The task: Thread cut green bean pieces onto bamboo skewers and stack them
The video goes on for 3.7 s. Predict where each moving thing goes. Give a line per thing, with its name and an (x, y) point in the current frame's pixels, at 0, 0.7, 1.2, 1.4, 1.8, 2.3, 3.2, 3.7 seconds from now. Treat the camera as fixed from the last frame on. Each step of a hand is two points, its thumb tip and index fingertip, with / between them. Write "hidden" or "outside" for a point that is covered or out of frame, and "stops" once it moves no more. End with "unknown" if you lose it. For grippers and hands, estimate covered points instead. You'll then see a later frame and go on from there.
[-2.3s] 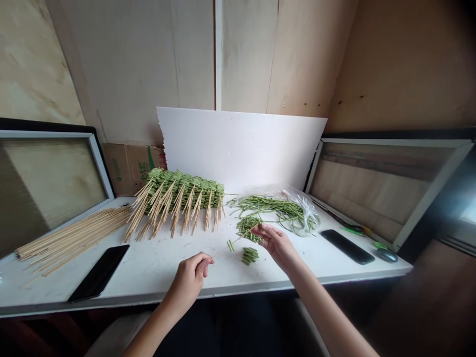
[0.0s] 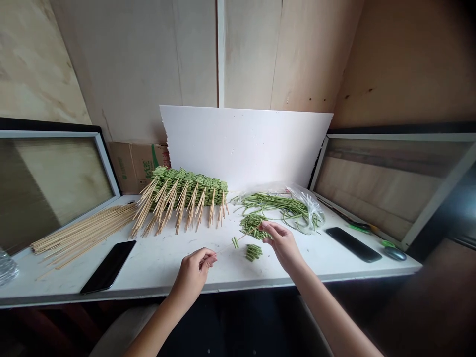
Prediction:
bamboo skewer with bean pieces: (234, 242) (233, 245) (228, 249) (228, 250) (227, 251) (224, 244) (231, 244) (230, 243)
cut green bean piece: (260, 227) (258, 232) (244, 238) (237, 244) (236, 245) (232, 238) stops
cut green bean piece: hidden hidden hidden hidden hidden (251, 247) (256, 229) (255, 229)
right hand: (263, 224)/(261, 224) (259, 228)/(257, 227) (246, 239)/(245, 243) (241, 243)/(240, 246) (239, 245)/(238, 247) (255, 247)/(252, 248) (264, 225)/(259, 224) (264, 225)/(259, 225)

